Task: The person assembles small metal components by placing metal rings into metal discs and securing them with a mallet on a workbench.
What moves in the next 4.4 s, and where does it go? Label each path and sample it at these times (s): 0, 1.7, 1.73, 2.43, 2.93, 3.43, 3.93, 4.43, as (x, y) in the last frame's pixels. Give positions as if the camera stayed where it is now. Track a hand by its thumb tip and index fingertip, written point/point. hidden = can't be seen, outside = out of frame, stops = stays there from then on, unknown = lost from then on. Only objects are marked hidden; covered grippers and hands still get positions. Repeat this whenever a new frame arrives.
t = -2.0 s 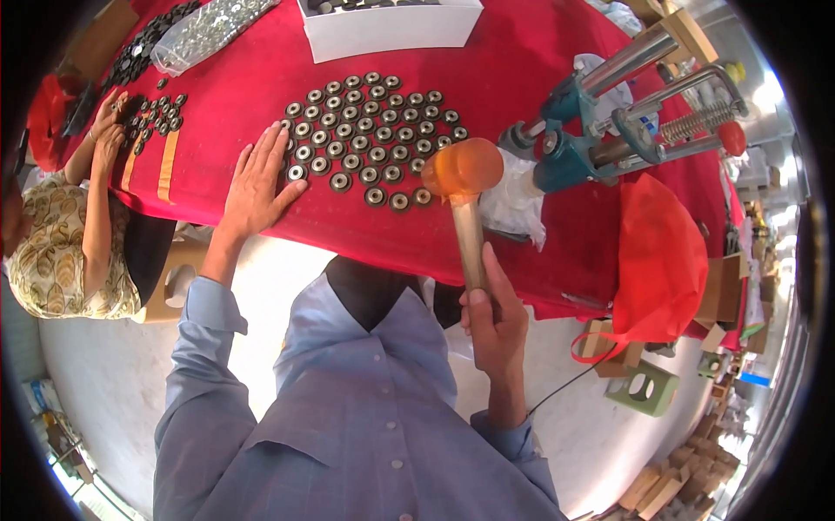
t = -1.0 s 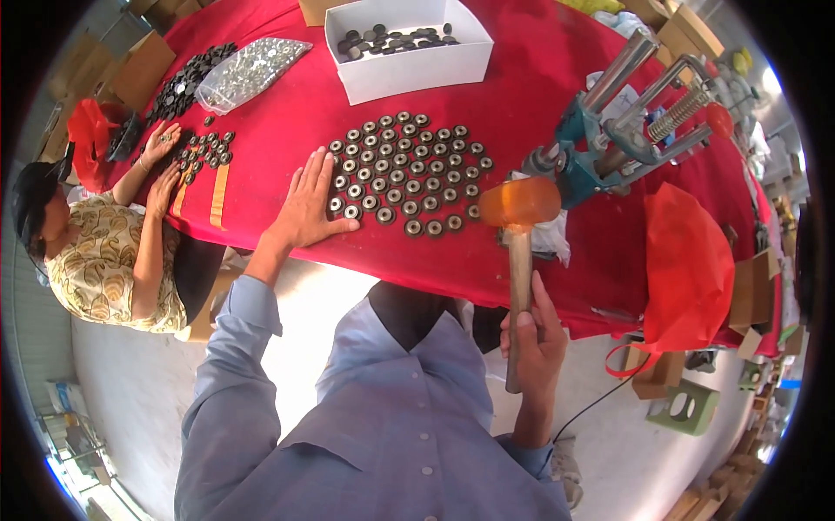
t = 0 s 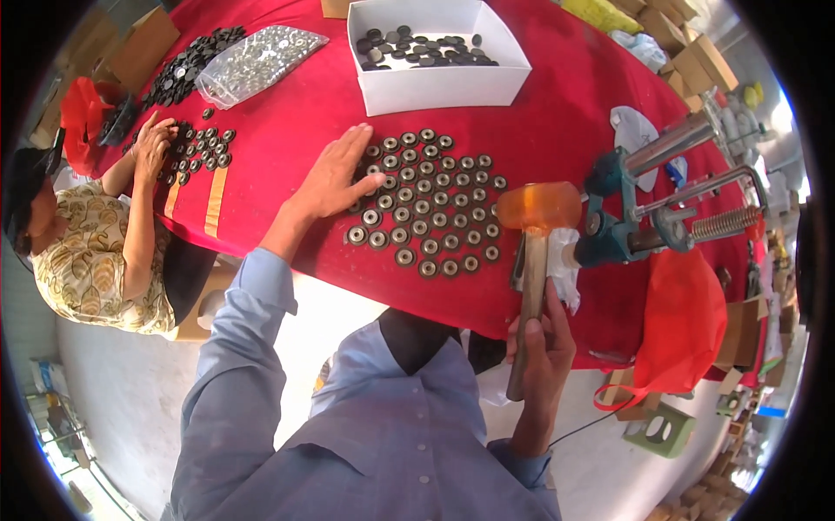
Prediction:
orange-headed mallet with wooden handle: (535, 258) (326, 72) stops
white cardboard box: (437, 55) (447, 53) (450, 51) (448, 69) stops
left hand: (380, 179)/(365, 129) (367, 109)/(368, 99) (365, 110)/(365, 102) (408, 56)/(407, 39) (398, 107)/(417, 65) (429, 93)/(441, 75) (403, 104)/(414, 65) (422, 86)/(443, 61)
right hand: (529, 321)/(546, 281) (481, 125)/(484, 124) (479, 130)/(481, 129) (478, 71)/(487, 60) (465, 115)/(471, 81) (438, 83)/(446, 59) (445, 114)/(454, 87) (434, 92)/(440, 68)

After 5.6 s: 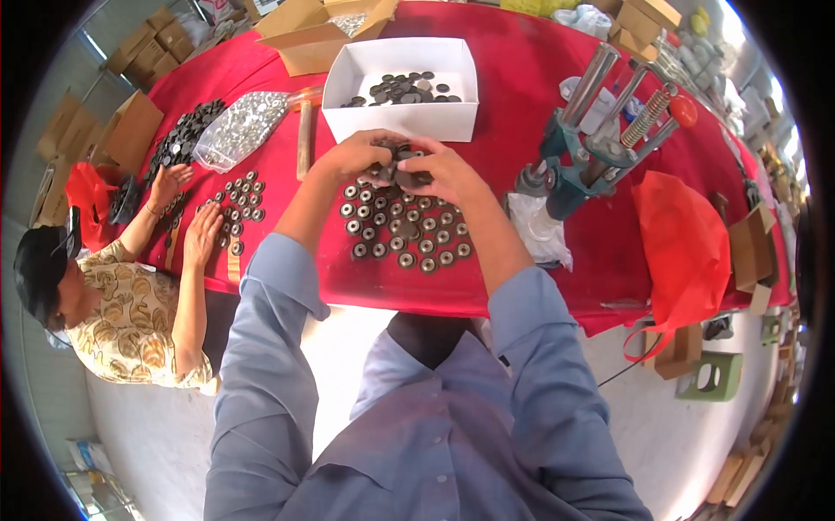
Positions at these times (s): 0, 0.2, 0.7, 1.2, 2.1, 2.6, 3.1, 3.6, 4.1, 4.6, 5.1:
handful of dark metal discs: (394, 167) (396, 172) (413, 198) stops
dark metal disc: hidden hidden (388, 273) (388, 273) (388, 273) (388, 273) (388, 273) (390, 279) (396, 257) (362, 262) (401, 260)
left hand: (389, 164)/(407, 139) (394, 165)/(400, 148) (432, 153)/(429, 155) (361, 167)/(371, 155) (338, 266)/(336, 248) (422, 252)/(418, 229) (367, 287)/(369, 272) (401, 295)/(384, 273) (401, 270)/(388, 251) (369, 267)/(367, 251) (402, 265)/(397, 255)
right hand: (401, 168)/(404, 146) (399, 162)/(400, 147) (459, 166)/(457, 158) (469, 165)/(457, 149) (477, 215)/(474, 201) (451, 106)/(451, 95) (411, 118)/(399, 96) (422, 87)/(422, 86) (452, 189)/(453, 183) (484, 198)/(474, 182) (476, 272)/(471, 259)

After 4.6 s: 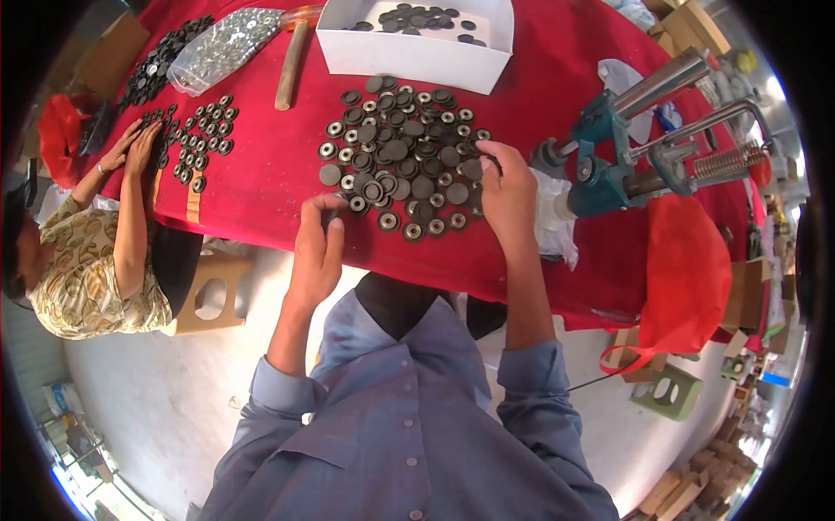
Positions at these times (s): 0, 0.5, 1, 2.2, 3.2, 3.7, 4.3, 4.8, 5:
dark metal disc: (333, 216) (380, 219) (389, 221) (391, 223) hidden hidden hidden hidden hidden
dark metal disc: hidden hidden hidden hidden (410, 208) (411, 228) stops
dark metal disc: hidden hidden (463, 242) (437, 225) stops
dark metal disc: hidden hidden hidden hidden (452, 195) (460, 221) stops
left hand: (341, 222)/(341, 202) (380, 224)/(376, 212) (392, 239)/(392, 224) (396, 237)/(398, 226) (410, 216)/(407, 195) (411, 243)/(423, 227) stops
right hand: (490, 163)/(483, 142) (465, 245)/(462, 230) (461, 250)/(466, 233) (442, 252)/(436, 225) (453, 208)/(449, 182) (457, 228)/(465, 209) (453, 230)/(458, 211) (457, 242)/(456, 214) (454, 243)/(457, 215)

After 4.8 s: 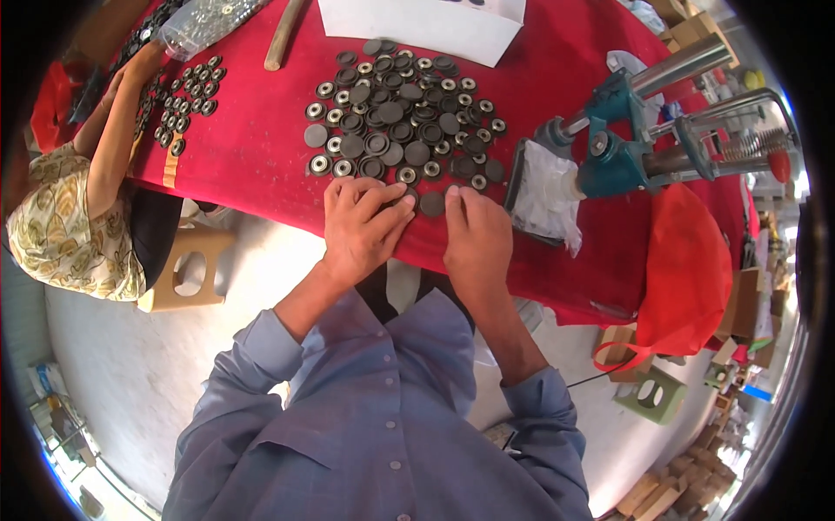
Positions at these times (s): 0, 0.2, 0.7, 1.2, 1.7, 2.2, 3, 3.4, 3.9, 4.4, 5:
dark metal disc: hidden hidden hidden (385, 154) (318, 162) (315, 162) hidden hidden hidden hidden hidden
left hand: (407, 216)/(411, 200) (405, 216)/(412, 201) (380, 163)/(380, 133) (387, 162)/(393, 137) (307, 160)/(310, 143) (303, 162)/(306, 146) (326, 185)/(331, 157) (325, 204)/(330, 164) (328, 207)/(336, 168) (327, 187)/(333, 150) (351, 164)/(354, 146)
right hand: (453, 220)/(453, 188) (450, 220)/(454, 189) (463, 179)/(470, 153) (458, 177)/(465, 158) (413, 187)/(407, 172) (426, 214)/(409, 182) (391, 183)/(390, 159) (377, 177)/(382, 162) (389, 176)/(383, 166) (384, 190)/(379, 178) (412, 166)/(411, 144)

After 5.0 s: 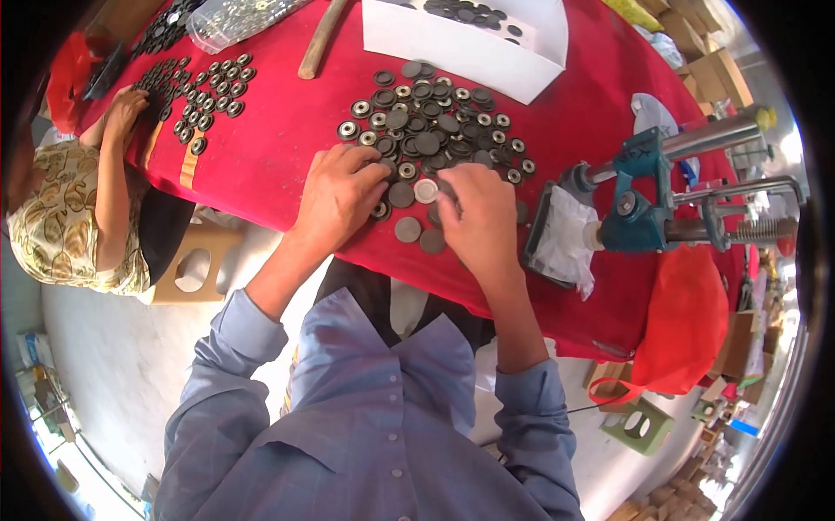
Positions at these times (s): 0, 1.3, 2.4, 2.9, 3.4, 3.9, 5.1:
dark metal disc: (447, 194) (516, 222) (508, 228) (504, 233) (503, 234) (503, 234) hidden
left hand: (379, 189)/(384, 171) (363, 231)/(377, 208) (361, 240)/(379, 211) (360, 241)/(379, 210) (360, 238)/(379, 208) (359, 239)/(378, 210) (367, 253)/(382, 215)
right hand: (440, 199)/(442, 177) (509, 223)/(521, 206) (500, 244)/(507, 227) (498, 253)/(500, 239) (522, 232)/(524, 209) (520, 204)/(523, 190) (484, 198)/(497, 173)

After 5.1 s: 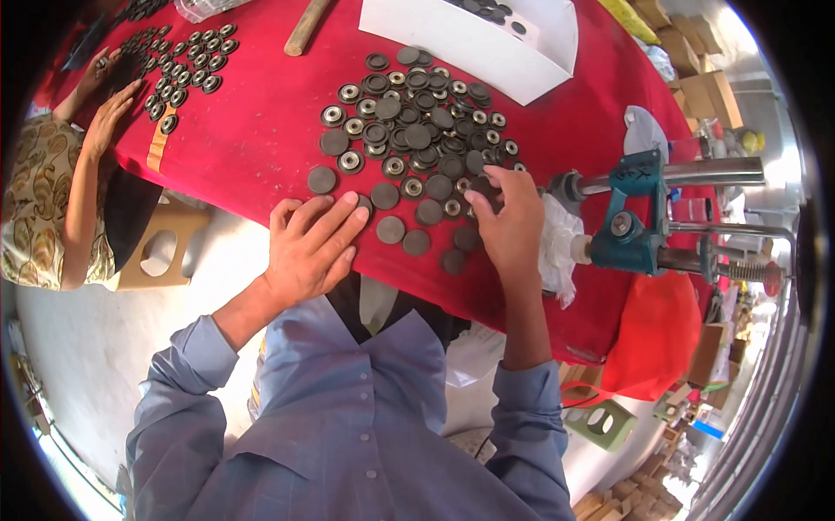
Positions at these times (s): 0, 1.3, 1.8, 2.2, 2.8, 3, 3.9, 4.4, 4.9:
dark metal disc: (484, 189) (476, 210) (474, 216) (473, 215) hidden hidden hidden hidden hidden
left hand: (343, 248)/(361, 210) (341, 244)/(362, 206) (340, 245)/(361, 206) (335, 234)/(349, 197) (329, 149)/(331, 132) (325, 151)/(327, 132) (409, 267)/(421, 219) stops
right hand: (469, 196)/(485, 172) (476, 227)/(480, 214) (471, 234)/(473, 217) (473, 253)/(470, 221) (457, 207)/(454, 181) (442, 206)/(434, 180) (452, 219)/(462, 199) (444, 236)/(450, 210) (426, 173)/(442, 148)

